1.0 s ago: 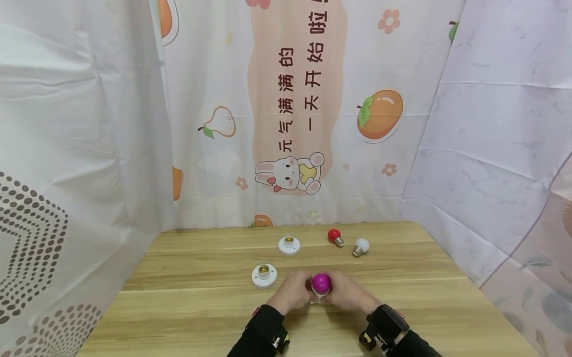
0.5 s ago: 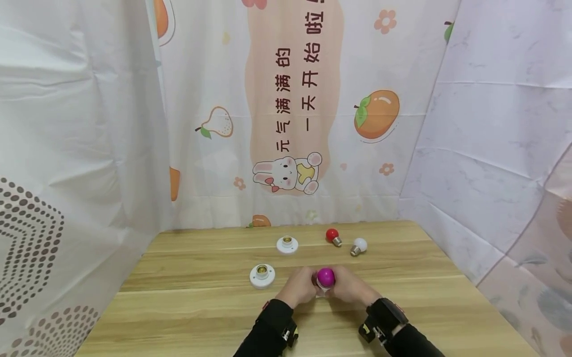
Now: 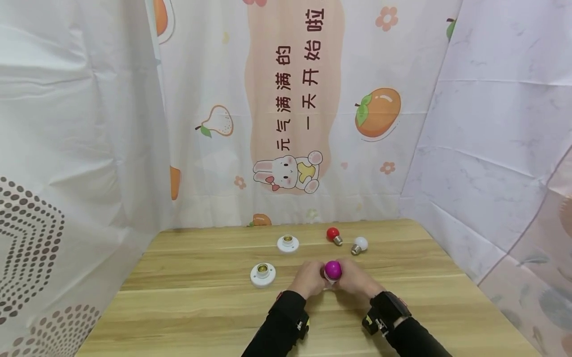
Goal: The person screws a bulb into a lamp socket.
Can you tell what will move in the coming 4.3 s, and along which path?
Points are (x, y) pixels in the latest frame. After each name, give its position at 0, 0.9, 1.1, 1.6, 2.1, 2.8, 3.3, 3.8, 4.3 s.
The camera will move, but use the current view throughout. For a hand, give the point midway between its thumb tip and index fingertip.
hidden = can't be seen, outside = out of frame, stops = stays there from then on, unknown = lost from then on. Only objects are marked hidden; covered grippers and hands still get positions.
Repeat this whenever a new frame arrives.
left hand: (335, 284) (339, 277) (339, 276) (337, 278) (324, 266) (282, 262) (272, 274) stops

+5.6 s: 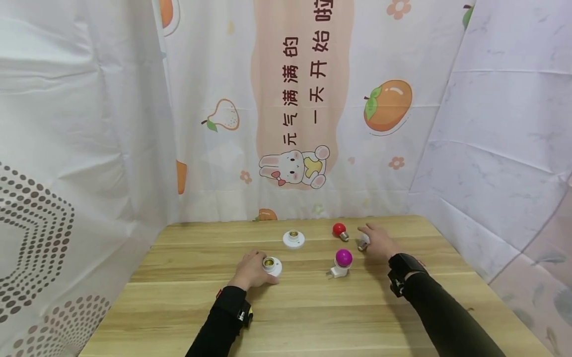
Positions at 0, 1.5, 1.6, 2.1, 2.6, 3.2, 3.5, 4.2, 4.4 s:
round white lamp socket: (271, 266) (276, 266) (278, 264) (282, 265) (289, 263) (298, 263) (301, 268) (305, 276) (305, 277)
white light bulb: (364, 241) (363, 248) (363, 248) (359, 243) (340, 242) (323, 241) (317, 244) (309, 255) (307, 260)
left hand: (277, 272) (282, 270) (284, 269) (290, 270) (298, 268) (305, 267) (309, 268) (314, 277) (314, 278)
right hand: (371, 240) (367, 251) (367, 250) (362, 243) (344, 244) (325, 242) (317, 244) (312, 256) (310, 260)

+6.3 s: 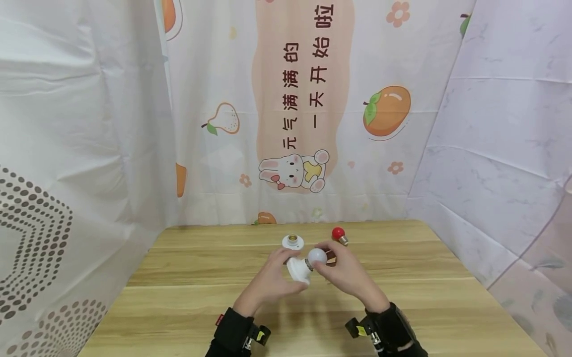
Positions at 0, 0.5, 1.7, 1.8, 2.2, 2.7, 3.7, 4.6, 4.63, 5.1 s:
round white lamp socket: (299, 270) (297, 268) (298, 268) (297, 267) (291, 263) (289, 260) (292, 259) (293, 260) (293, 261) (290, 256)
left hand: (310, 271) (309, 268) (310, 267) (309, 266) (304, 262) (299, 259) stops

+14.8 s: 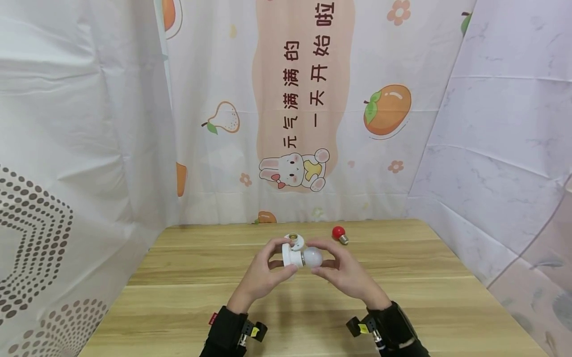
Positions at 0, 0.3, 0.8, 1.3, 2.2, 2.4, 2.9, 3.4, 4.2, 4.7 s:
round white lamp socket: (292, 257) (292, 258) (292, 257) (293, 258) (292, 260) (289, 256) (290, 255) (294, 258) (297, 273) (299, 278)
white light bulb: (312, 257) (312, 259) (312, 258) (313, 258) (312, 257) (308, 252) (307, 246) (306, 245) (300, 259) (301, 266)
left hand: (299, 255) (299, 255) (299, 255) (301, 256) (298, 256) (295, 254) (296, 253) (300, 258) (304, 276) (306, 284)
right hand: (314, 259) (313, 263) (313, 261) (313, 260) (315, 255) (313, 258) (303, 268) (305, 266) (305, 280) (308, 287)

